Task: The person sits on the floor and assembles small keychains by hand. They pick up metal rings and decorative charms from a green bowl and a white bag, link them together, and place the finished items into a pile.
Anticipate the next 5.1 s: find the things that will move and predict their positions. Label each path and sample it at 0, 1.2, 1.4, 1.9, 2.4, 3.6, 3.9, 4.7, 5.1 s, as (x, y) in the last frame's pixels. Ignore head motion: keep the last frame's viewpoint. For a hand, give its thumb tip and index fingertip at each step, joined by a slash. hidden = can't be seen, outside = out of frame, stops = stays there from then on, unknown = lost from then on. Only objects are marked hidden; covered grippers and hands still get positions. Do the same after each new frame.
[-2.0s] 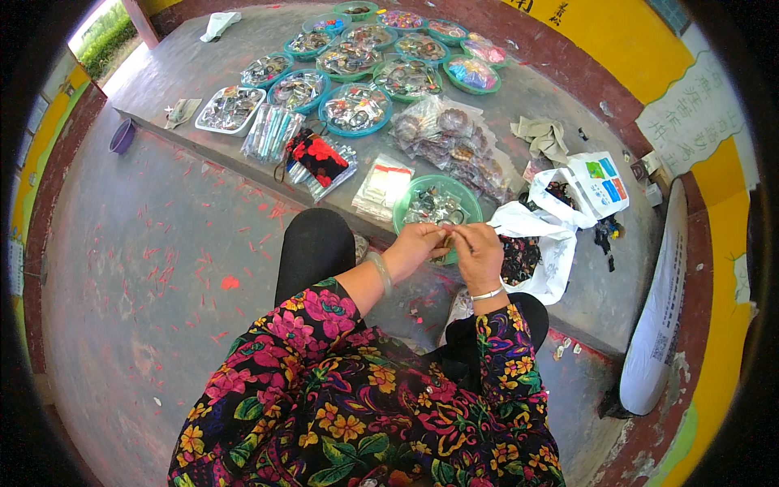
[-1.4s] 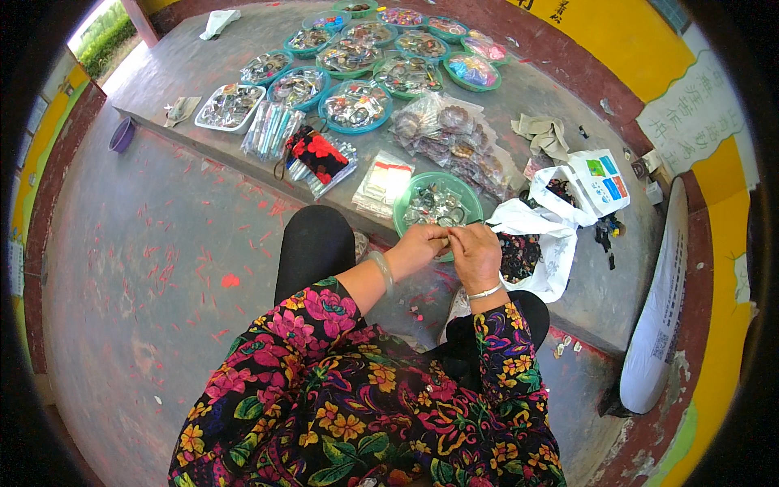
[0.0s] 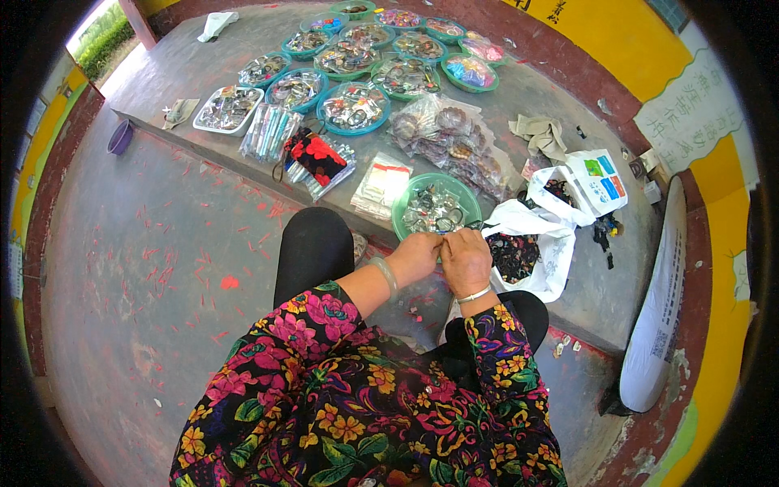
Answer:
small clear wrapper with red strip: hidden (467, 230) (451, 243) hidden hidden hidden (481, 229) hidden hidden
left hand: (441, 248)/(442, 246) (428, 219)/(436, 221) (417, 209)/(425, 210) (422, 210)/(429, 212) (425, 211)/(433, 213) (433, 215)/(442, 218) (431, 215)/(440, 217) (420, 206)/(428, 208) (418, 203)/(427, 206)
right hand: (450, 242)/(451, 240) (480, 226)/(478, 224) (461, 240)/(459, 238) (415, 290)/(411, 279) (423, 304)/(411, 290) (481, 227)/(473, 229) (502, 224)/(492, 244) (463, 237)/(450, 246) (452, 243)/(427, 247)

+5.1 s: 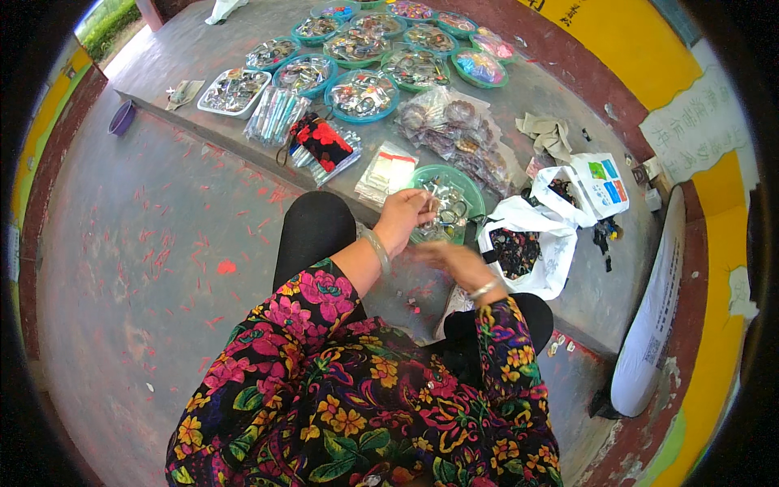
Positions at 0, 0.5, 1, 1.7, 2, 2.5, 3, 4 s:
metal keychain with tan loop: (433, 206) (425, 201) (438, 211) (443, 228) (453, 228) (461, 243) (459, 250) (454, 254)
small clear wrapper with red strip: hidden (464, 259) (496, 310) (530, 371) (541, 393) stops
left hand: (424, 195)/(432, 198) (419, 191)/(427, 195) (426, 200)/(435, 204) (438, 214)/(445, 219) (443, 217)/(452, 219) (454, 232)/(460, 233) stops
right hand: (457, 236)/(431, 239) (476, 219)/(444, 224) (591, 329)/(582, 318) (568, 272)/(551, 254) (469, 235)/(469, 225) (468, 239)/(467, 236) (467, 245)/(465, 234) (467, 252)/(461, 243)

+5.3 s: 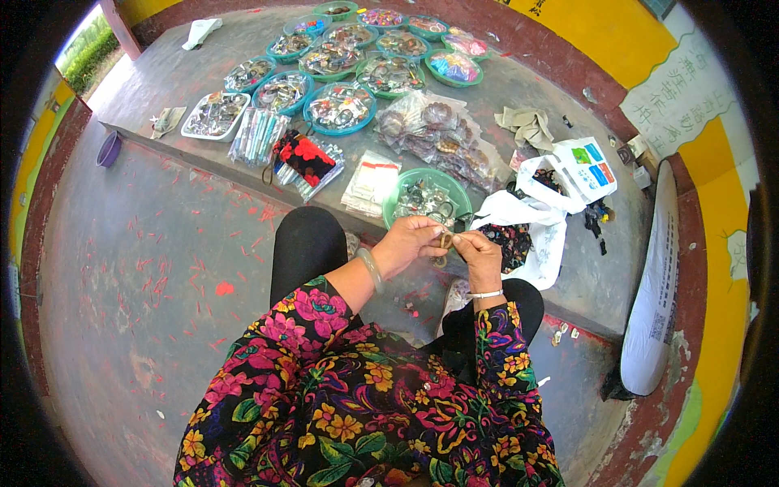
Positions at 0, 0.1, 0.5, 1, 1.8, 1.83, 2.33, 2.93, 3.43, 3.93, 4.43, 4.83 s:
metal keychain with tan loop: (444, 245) (444, 245) (441, 254) (444, 251) (442, 257) (442, 258) (449, 251) (453, 252) (459, 245) (458, 247) (455, 233) (457, 234)
right hand: (455, 240)/(453, 238) (456, 240)/(454, 238) (452, 245)/(451, 243) (457, 241)/(456, 242) (454, 246)/(451, 244) (454, 245)/(451, 244) (470, 236)/(466, 234) (469, 235)/(466, 234) (479, 232)/(474, 231) stops

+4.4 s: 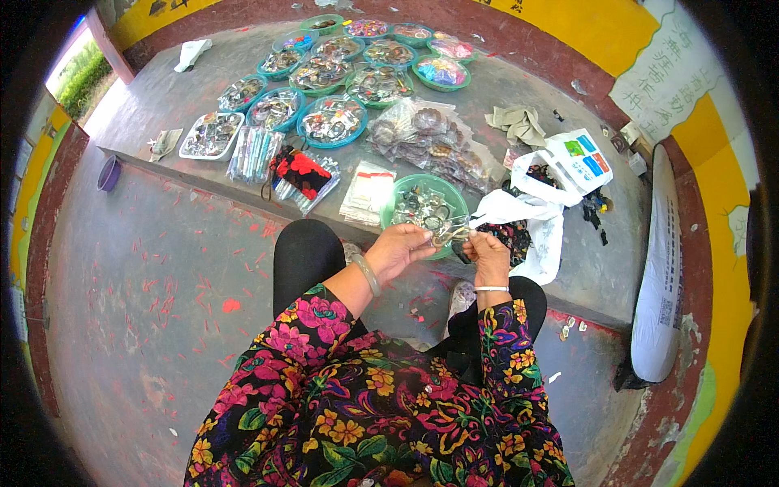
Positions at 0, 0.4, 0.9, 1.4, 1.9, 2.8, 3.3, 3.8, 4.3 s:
metal keychain with tan loop: (450, 235) (452, 236) (454, 246) (456, 245) (467, 242) hidden hidden hidden hidden
left hand: (427, 232)/(430, 237) (426, 230)/(430, 235) (432, 238)/(437, 243) (432, 238)/(436, 245) (410, 237)/(412, 238) (398, 241)/(402, 244) (355, 219)/(356, 220) (364, 201)/(353, 200) (363, 199)/(354, 194)
right hand: (473, 231)/(470, 238) (476, 230)/(471, 235) (476, 230)/(472, 232) (477, 230)/(471, 233) (476, 233)/(469, 231) (462, 242)/(454, 241) unknown

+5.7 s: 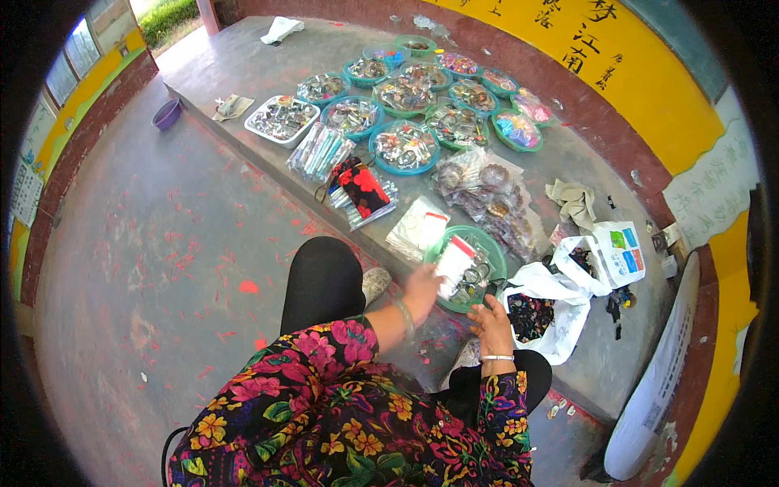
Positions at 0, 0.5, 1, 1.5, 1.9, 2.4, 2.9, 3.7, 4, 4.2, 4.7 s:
metal keychain with tan loop: hidden hidden hidden hidden hidden hidden (503, 322) (480, 320) (479, 322) (479, 324) (478, 329)
small stack of red-striped zip bags: (454, 264) (410, 230) hidden hidden hidden (410, 231) stops
clear red-striped zip bag: (431, 228) (431, 228) (431, 228) (435, 232) (441, 207) (488, 269) (517, 310) (486, 300) stops
left hand: (442, 277)/(441, 269) (406, 241)/(402, 237) (438, 222)/(432, 207) (434, 214)/(433, 214) (443, 192)/(442, 192) (485, 255)/(484, 253) (465, 317)/(463, 316) (473, 305)/(475, 309) (478, 313)/(480, 315) (477, 313)/(478, 315) (472, 310)/(475, 309)
right hand: (483, 306)/(485, 298) (459, 312)/(454, 305) (460, 320)/(454, 312) (462, 322)/(454, 316) (465, 320)/(457, 316) (501, 297)/(494, 290) (511, 307)/(504, 306) (484, 318)/(480, 317) (487, 318)/(484, 319) (485, 317)/(484, 319) (478, 319)/(482, 325)

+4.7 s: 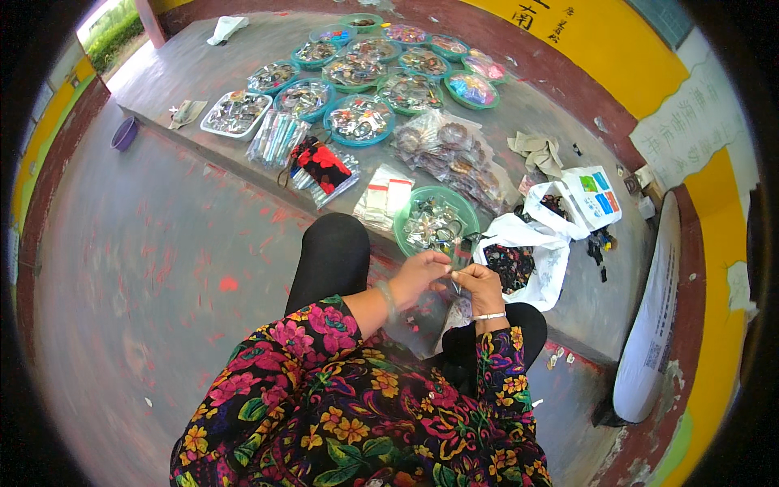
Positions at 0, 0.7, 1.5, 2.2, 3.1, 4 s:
clear red-striped zip bag: (461, 257) (454, 255) (461, 261) (461, 252) (463, 258) (444, 270)
left hand: (447, 265)/(450, 264) (453, 269)/(457, 261) (457, 278)/(457, 278) (450, 267)/(450, 272) (450, 267)/(454, 269) (437, 268)/(442, 267)

